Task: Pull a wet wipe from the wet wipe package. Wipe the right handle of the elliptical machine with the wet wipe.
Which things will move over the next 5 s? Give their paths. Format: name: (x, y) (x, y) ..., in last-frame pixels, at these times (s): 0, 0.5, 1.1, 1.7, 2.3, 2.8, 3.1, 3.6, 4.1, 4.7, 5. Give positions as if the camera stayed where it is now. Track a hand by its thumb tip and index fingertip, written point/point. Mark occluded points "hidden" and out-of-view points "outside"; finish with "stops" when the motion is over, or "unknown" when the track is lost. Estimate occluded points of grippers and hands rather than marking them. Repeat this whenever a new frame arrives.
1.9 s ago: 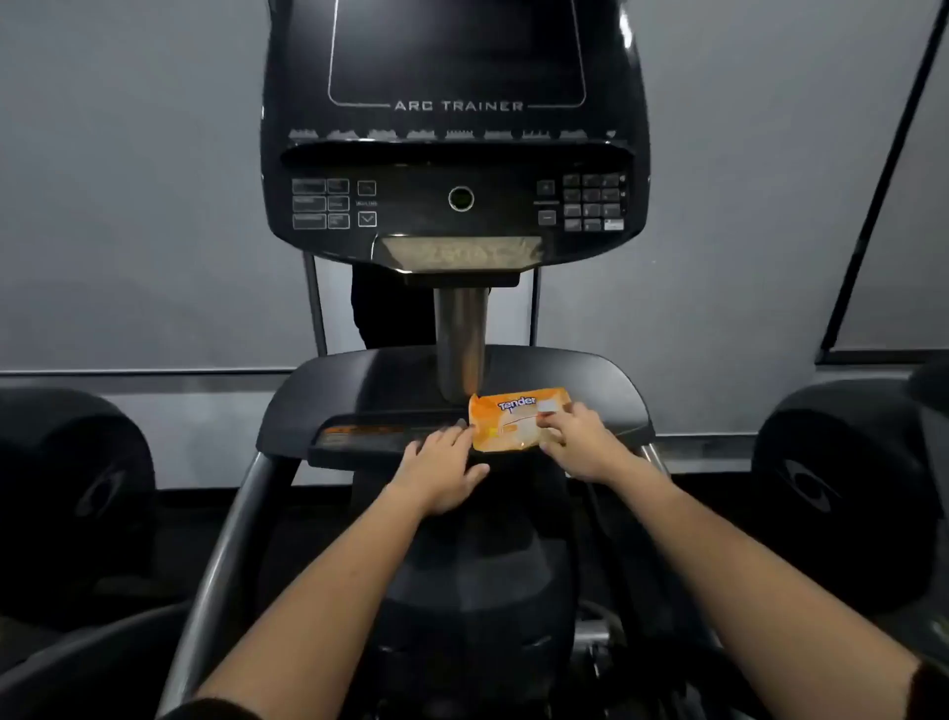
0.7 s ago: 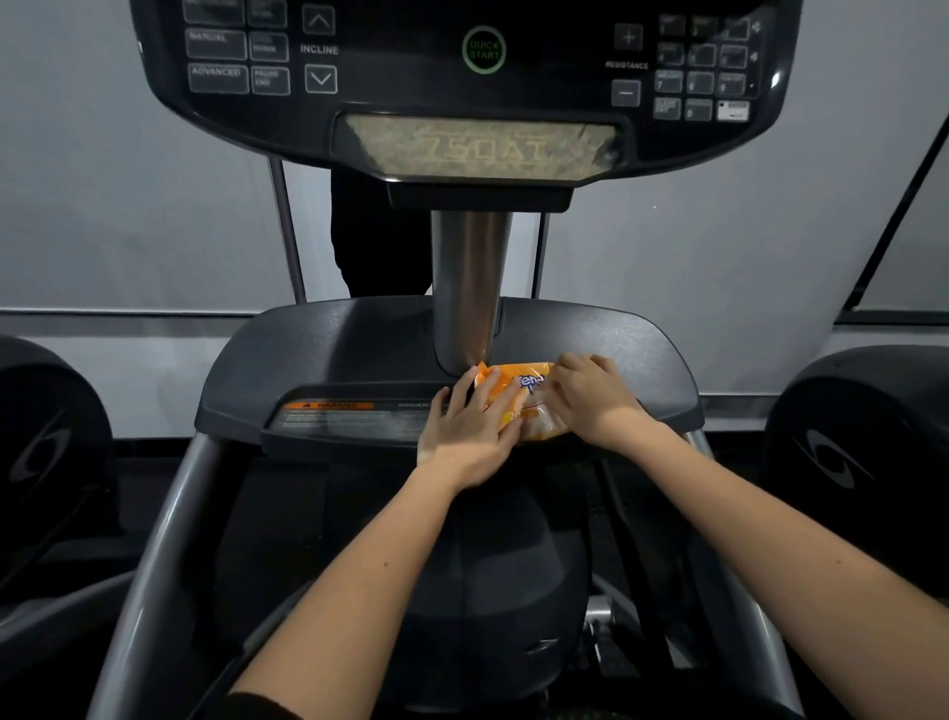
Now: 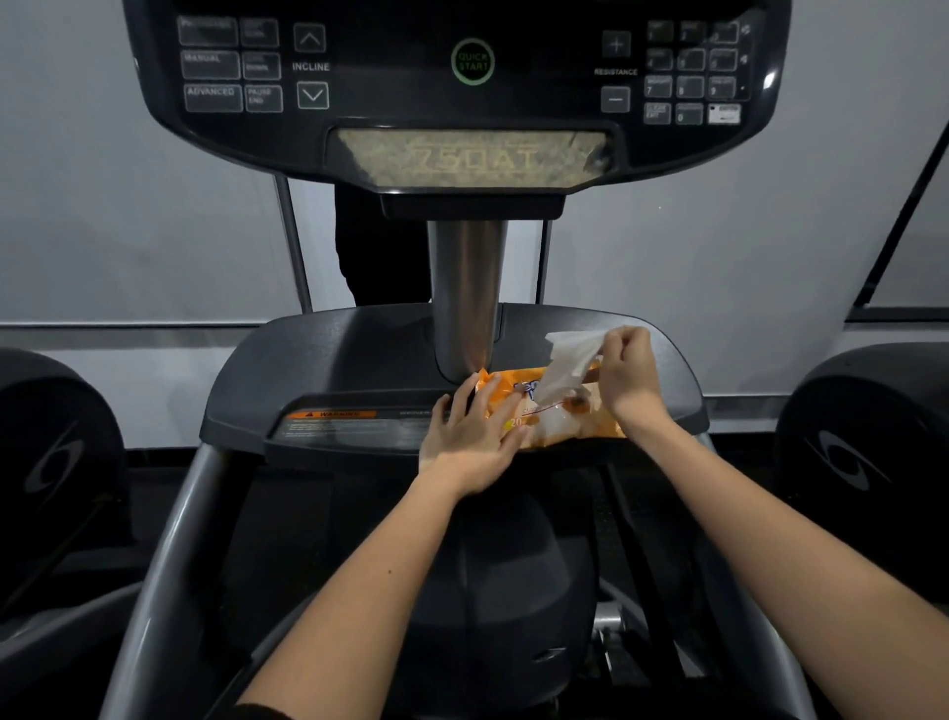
white wet wipe: (572, 361) (622, 361) (676, 624) hidden hidden hidden hidden hidden hidden hidden hidden
left hand: (522, 423)/(520, 380) (526, 419)/(516, 377) (636, 583)/(617, 517) unknown
right hand: (618, 329)/(606, 342) (678, 338)/(659, 341) (699, 512)/(677, 529) unknown

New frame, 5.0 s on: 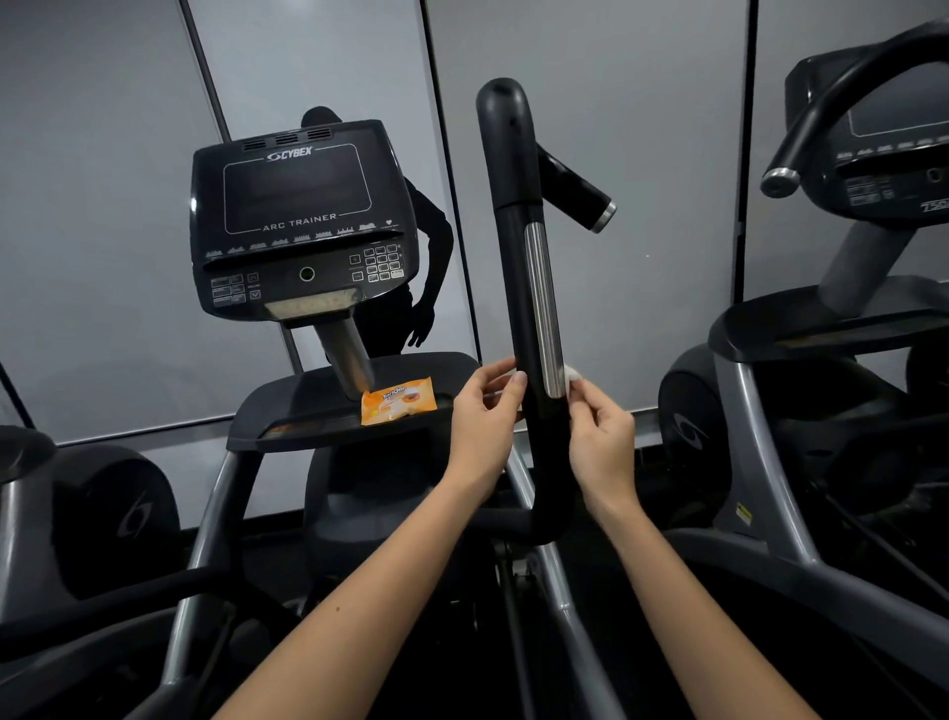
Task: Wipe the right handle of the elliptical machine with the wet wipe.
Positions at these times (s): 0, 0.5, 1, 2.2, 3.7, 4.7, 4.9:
white wet wipe: (571, 376) (560, 349) (557, 399) (560, 298) (562, 278) (489, 232) (511, 269)
left hand: (522, 373)/(525, 360) (522, 373)/(524, 359) (522, 373)/(523, 360) (510, 315)/(518, 304) (512, 271)/(495, 244) (488, 231)/(484, 220) (507, 260)/(506, 248)
right hand: (572, 392)/(555, 364) (565, 366)/(560, 334) (557, 429)/(556, 388) (562, 315)/(554, 288) (560, 265)/(543, 247) (549, 262)/(544, 245) (546, 263)/(546, 247)

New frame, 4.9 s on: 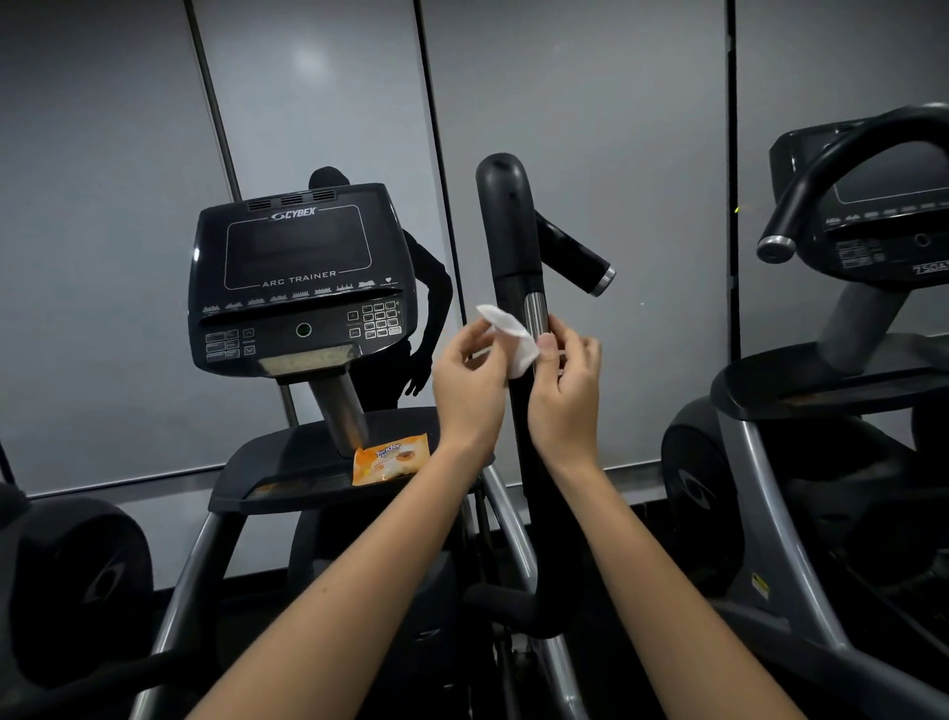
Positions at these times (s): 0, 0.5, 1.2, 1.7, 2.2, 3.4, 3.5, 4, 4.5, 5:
white wet wipe: (510, 338) (489, 300) (492, 319) (492, 314) (494, 315) (494, 302) (492, 307) (505, 349) (507, 438) (512, 461)
left hand: (506, 329)/(505, 317) (489, 300)/(504, 301) (492, 318)/(518, 326) (493, 315)/(505, 309) (495, 317)/(511, 308) (493, 297)/(508, 293) (490, 303)/(514, 304) (502, 339)/(504, 332) (508, 432)/(536, 439) (514, 460)/(544, 465)
right hand: (546, 333)/(546, 315) (544, 333)/(546, 313) (547, 334)/(547, 313) (548, 333)/(547, 314) (549, 335)/(548, 313) (552, 337)/(549, 317) (554, 336)/(550, 319) (560, 349)/(560, 331) (554, 460)/(563, 432) (556, 466)/(563, 437)

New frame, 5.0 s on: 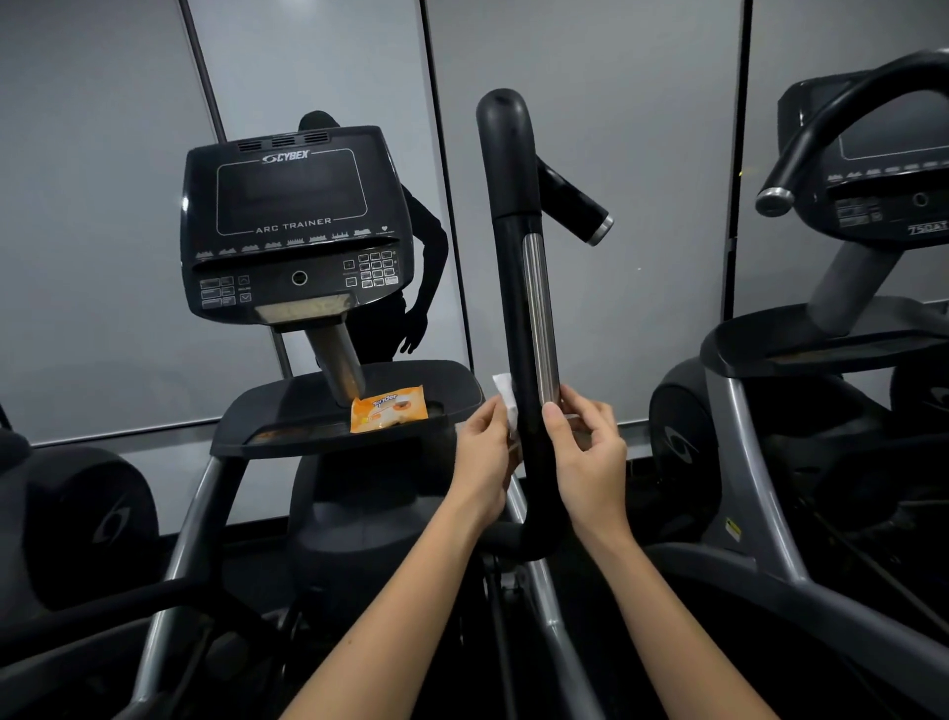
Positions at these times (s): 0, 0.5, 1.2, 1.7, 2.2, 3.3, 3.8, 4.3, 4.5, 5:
white wet wipe: (507, 399) (539, 414) (550, 418) (563, 349) (555, 373) (562, 286) (549, 221) (547, 213) (531, 234) (523, 243)
left hand: (509, 399)/(537, 402) (526, 404)/(532, 397) (507, 374)/(514, 360) (515, 377)/(514, 357) (513, 376)/(511, 356) (488, 273)/(490, 252) (498, 244)/(501, 222) stops
right hand: (549, 402)/(556, 376) (580, 396)/(556, 405) (571, 400)/(559, 382) (567, 368)/(554, 345) (559, 389)/(547, 365) (558, 309)/(533, 304) (552, 226)/(532, 229) (541, 219)/(535, 201) (535, 250)/(529, 221) (516, 252)/(520, 216)

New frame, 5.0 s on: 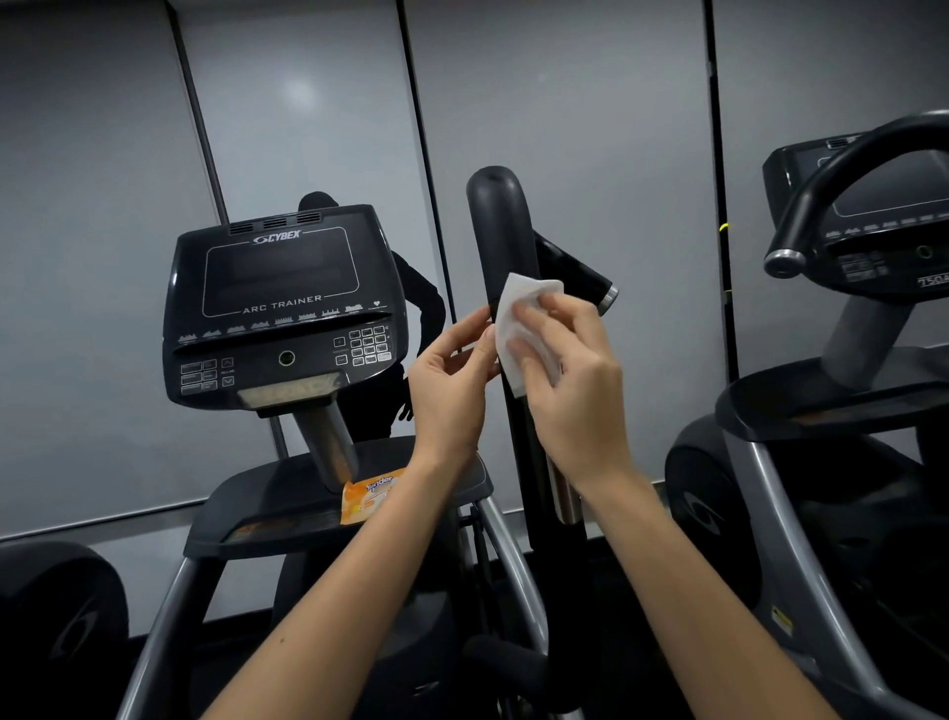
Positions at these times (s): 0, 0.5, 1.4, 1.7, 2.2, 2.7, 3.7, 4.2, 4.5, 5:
white wet wipe: (525, 327) (531, 345) (560, 346) (543, 398) (566, 408) (568, 524) (548, 557) (529, 462) (522, 519) (519, 467)
left hand: (497, 329)/(495, 307) (496, 329)/(494, 308) (502, 353)/(503, 330) (509, 389)/(504, 363) (517, 440)/(513, 415) (522, 478)/(519, 453) (522, 507)/(526, 506) (528, 455)/(523, 439) (538, 520)/(524, 498) (520, 460)/(519, 442)
right hand: (517, 337)/(519, 297) (533, 361)/(532, 329) (557, 353)/(552, 336) (547, 421)/(537, 386) (566, 427)/(564, 395) (565, 545)/(569, 506) (596, 539)/(572, 527) (593, 473)/(577, 450) (591, 474)/(571, 448) (586, 474)/(566, 454)

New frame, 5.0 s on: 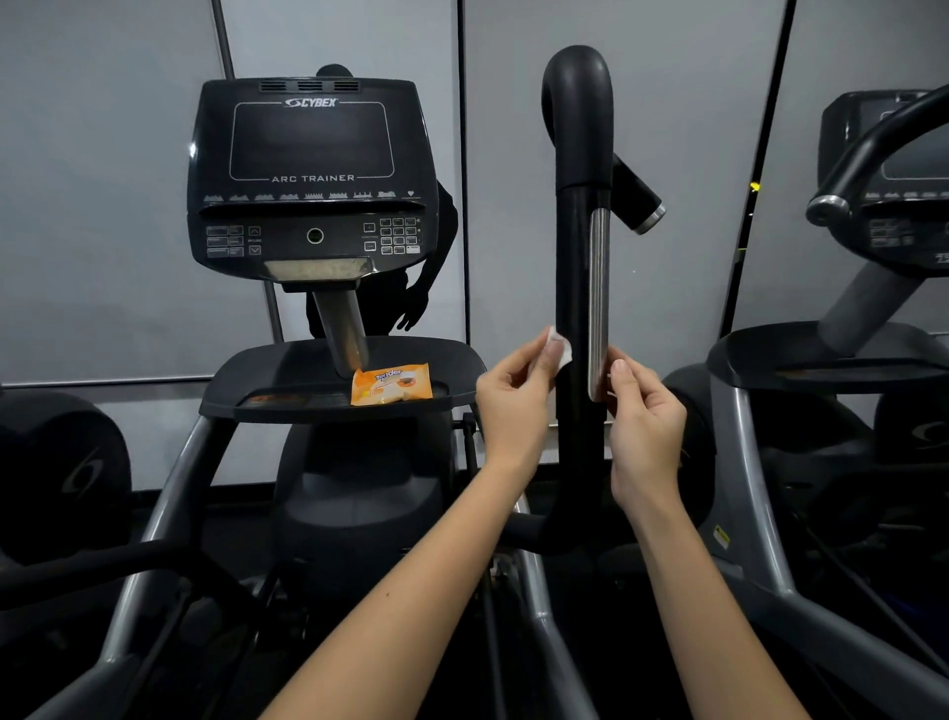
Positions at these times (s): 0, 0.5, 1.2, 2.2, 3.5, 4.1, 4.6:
white wet wipe: (559, 349) (570, 357) (572, 339) (549, 258) (566, 199) (557, 193) (549, 195)
left hand: (561, 343)/(563, 326) (584, 363)/(566, 332) (586, 336)/(560, 309) (551, 259)/(575, 266) (582, 194)/(574, 177) (564, 193)/(568, 192) (560, 196)/(586, 205)
right hand: (616, 364)/(604, 343) (616, 365)/(603, 344) (627, 357)/(607, 343) (602, 277)/(598, 269) (632, 218)/(594, 230) (634, 211)/(587, 223) (631, 218)/(584, 243)

